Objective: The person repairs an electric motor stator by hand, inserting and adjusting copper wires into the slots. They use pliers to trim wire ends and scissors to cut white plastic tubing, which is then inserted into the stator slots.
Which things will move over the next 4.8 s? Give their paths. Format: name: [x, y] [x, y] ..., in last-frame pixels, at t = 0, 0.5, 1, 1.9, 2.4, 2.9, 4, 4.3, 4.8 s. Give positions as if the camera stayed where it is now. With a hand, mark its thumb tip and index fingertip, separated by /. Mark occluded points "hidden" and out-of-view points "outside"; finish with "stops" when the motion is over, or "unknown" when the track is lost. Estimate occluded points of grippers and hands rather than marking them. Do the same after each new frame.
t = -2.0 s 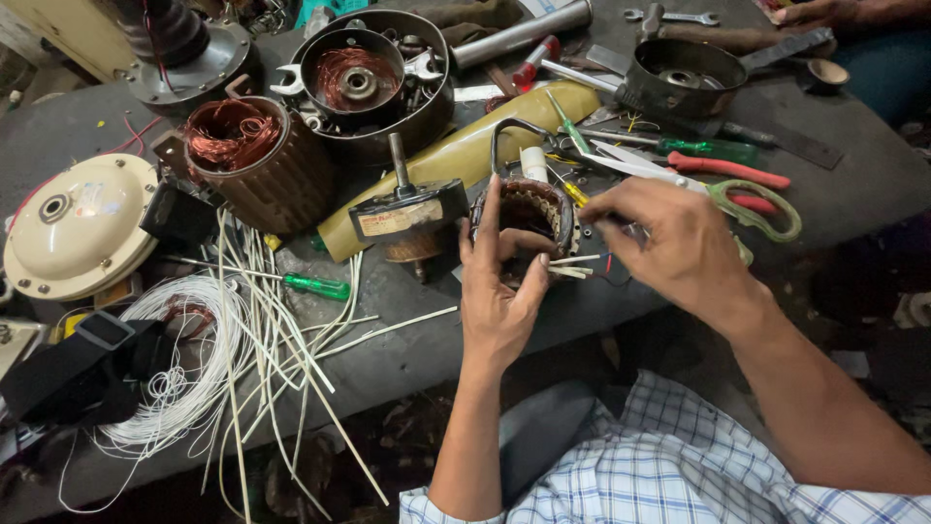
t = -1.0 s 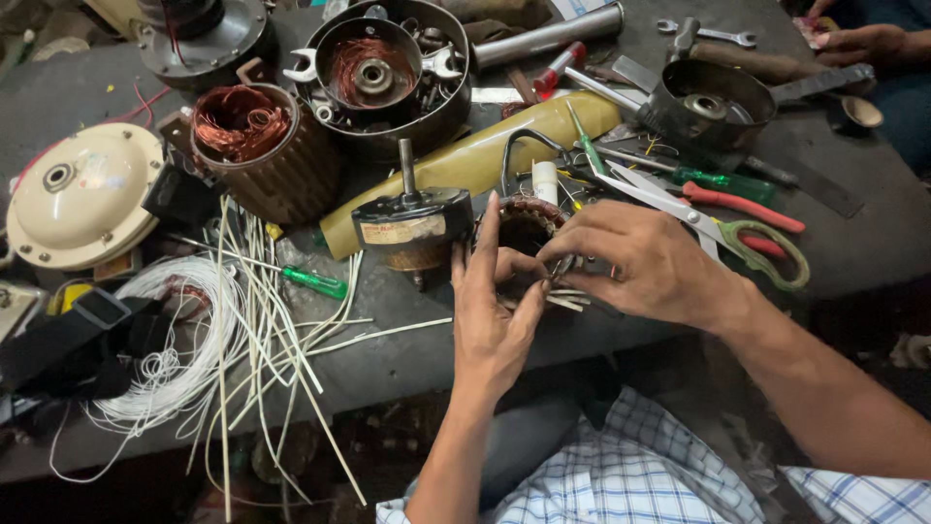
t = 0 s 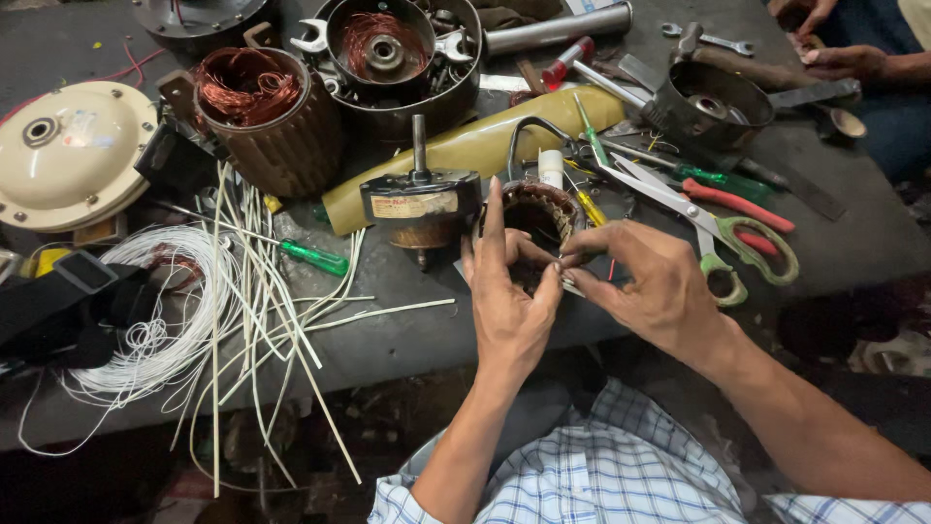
right hand: [570, 278]/[576, 243] [578, 266]/[580, 232] [576, 262]/[577, 234] [573, 281]/[569, 252] [571, 284]/[546, 254] [567, 280]/[535, 248] [575, 286]/[538, 257] [585, 283]/[533, 280] [581, 288]/[551, 270]

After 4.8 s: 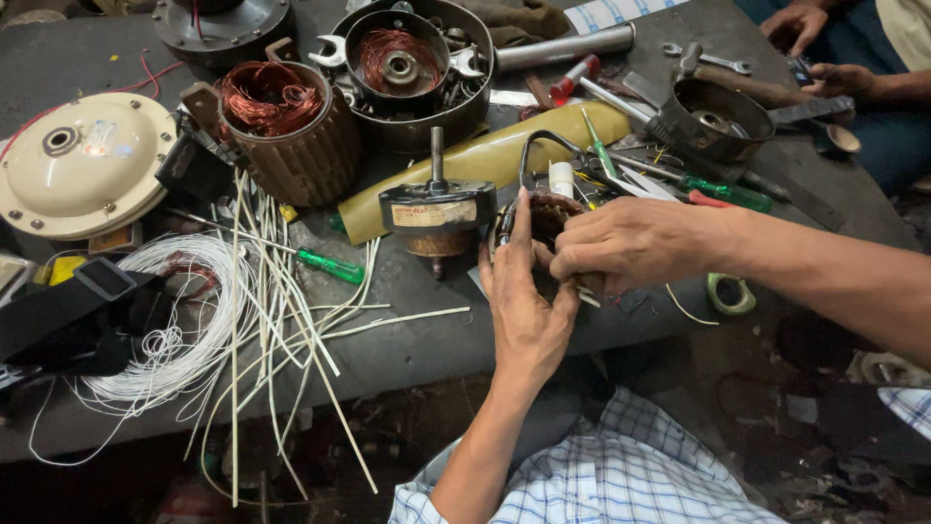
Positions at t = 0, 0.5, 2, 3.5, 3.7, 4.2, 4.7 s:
right hand: [596, 294]/[568, 275] [593, 291]/[567, 266] [584, 270]/[582, 254] [591, 274]/[586, 240] [587, 275]/[590, 251] [596, 271]/[599, 257] [591, 280]/[595, 261]

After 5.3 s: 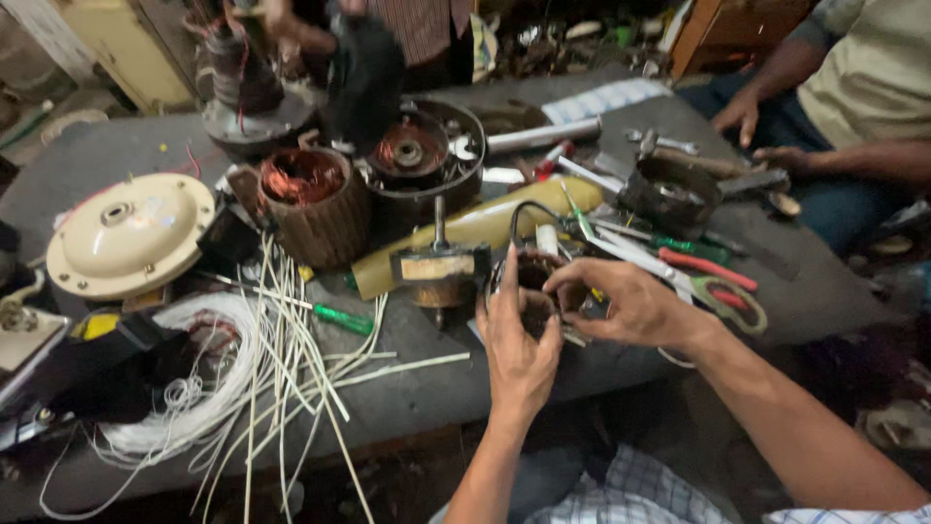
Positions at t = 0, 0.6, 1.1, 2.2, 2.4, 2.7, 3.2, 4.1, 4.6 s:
left hand: [555, 323]/[508, 252] [559, 324]/[512, 253] [562, 317]/[514, 248] [553, 316]/[509, 248] [556, 317]/[509, 248] [557, 318]/[506, 248] [558, 318]/[509, 247] [556, 320]/[507, 250] [560, 315]/[536, 263]
right hand: [570, 322]/[554, 288] [574, 325]/[565, 302] [583, 330]/[572, 306] [571, 324]/[567, 301] [575, 302]/[575, 275] [579, 313]/[559, 284] [575, 324]/[557, 298] [577, 321]/[559, 295] [434, 331]/[370, 293]

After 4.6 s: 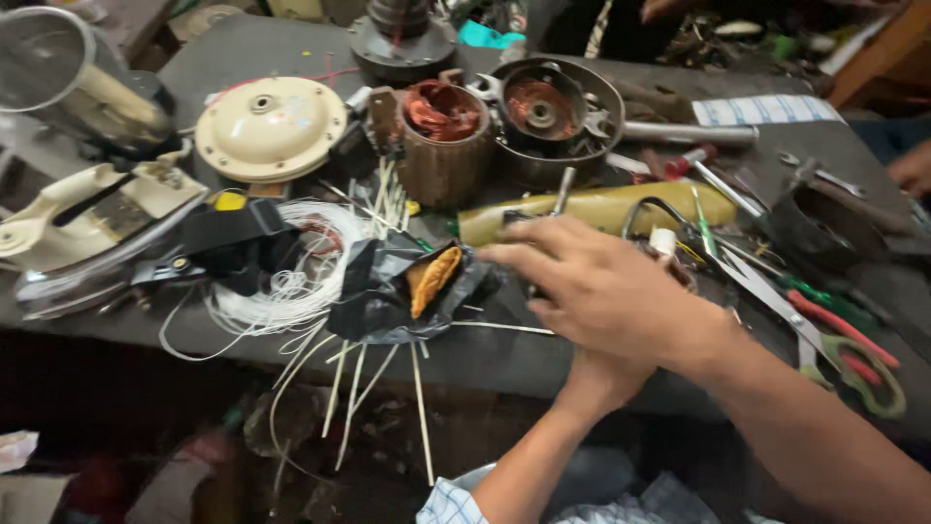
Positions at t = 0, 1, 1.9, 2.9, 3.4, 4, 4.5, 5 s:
ring-shaped motor stator with lead wires: [637, 288] [643, 278] [661, 297] [636, 295] [625, 299] [635, 299] [680, 300] [682, 288]
black plastic bag: [393, 295] [376, 290] [906, 188] outside outside [924, 300] outside outside
golden triangular pastry: [431, 278] hidden hidden outside outside outside outside outside
left hand: [664, 328]/[657, 268] [672, 330]/[666, 268] [681, 328]/[684, 270] [653, 324]/[647, 267] [636, 331]/[631, 274] [648, 327]/[641, 272] [693, 323]/[691, 261] outside
right hand: [538, 306]/[491, 250] [420, 287]/[394, 289] [914, 259]/[904, 194] outside outside outside outside outside

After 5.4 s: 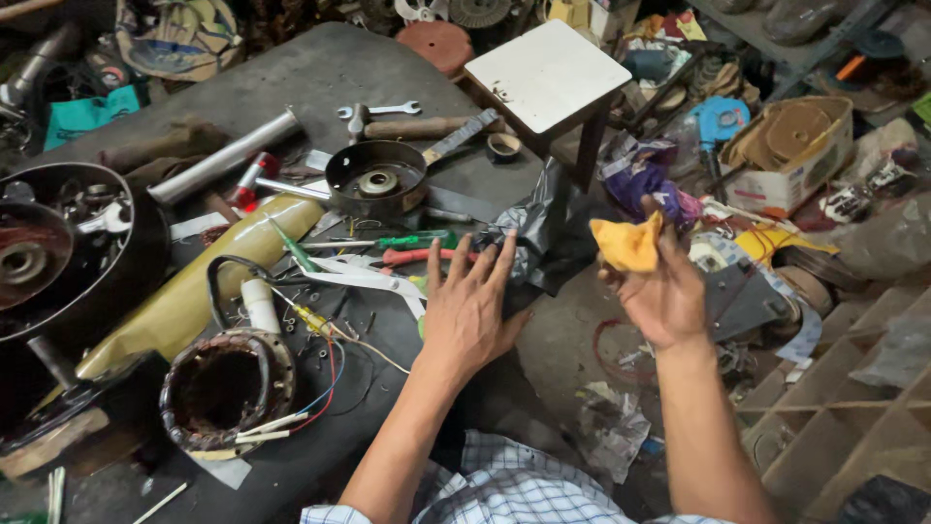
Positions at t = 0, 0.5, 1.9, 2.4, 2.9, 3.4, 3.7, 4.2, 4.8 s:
golden triangular pastry: [627, 243] [652, 390] hidden [599, 231] [540, 218] [546, 211] [546, 229] stops
left hand: [528, 312]/[509, 227] [520, 310]/[504, 229] [519, 308]/[507, 236] [515, 306]/[501, 235] [517, 309]/[503, 229] [518, 321]/[511, 252] [467, 429]/[450, 365] [219, 471]/[118, 445] [233, 445]/[131, 407]
right hand: [668, 241]/[648, 200] [717, 425]/[659, 327] [746, 415]/[758, 328] [582, 257]/[607, 203] [550, 243]/[521, 193] [559, 249]/[553, 181] [561, 263]/[556, 199] [563, 271]/[567, 213] [529, 424]/[525, 393]

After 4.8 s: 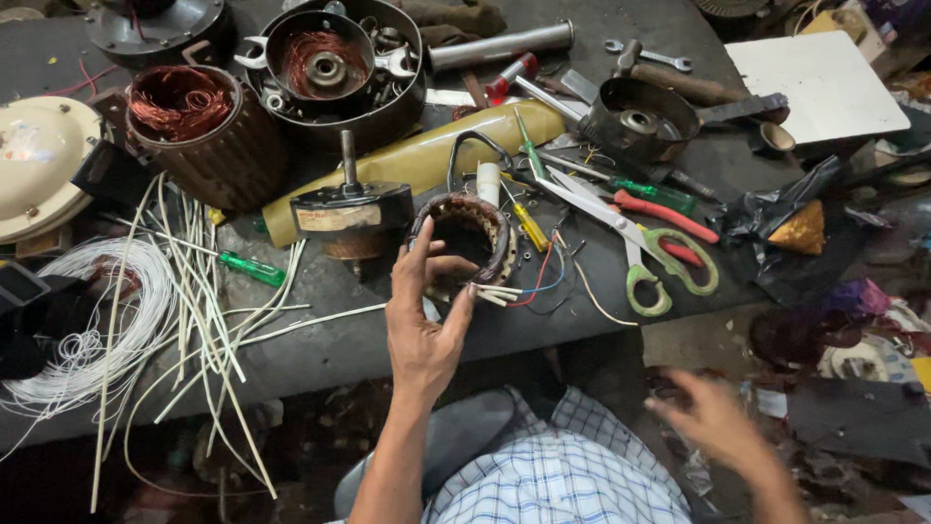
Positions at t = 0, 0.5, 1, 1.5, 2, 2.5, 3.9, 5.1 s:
ring-shaped motor stator with lead wires: [460, 245] [457, 245] [442, 245] stops
left hand: [474, 290]/[429, 219] [469, 290]/[427, 217] [457, 293]/[412, 218] stops
right hand: [655, 408]/[658, 379] [597, 366]/[593, 318] [465, 301]/[433, 264] [469, 302]/[428, 257] [472, 298]/[440, 260] [475, 297]/[435, 266] [470, 302]/[436, 277] [470, 298]/[437, 275]

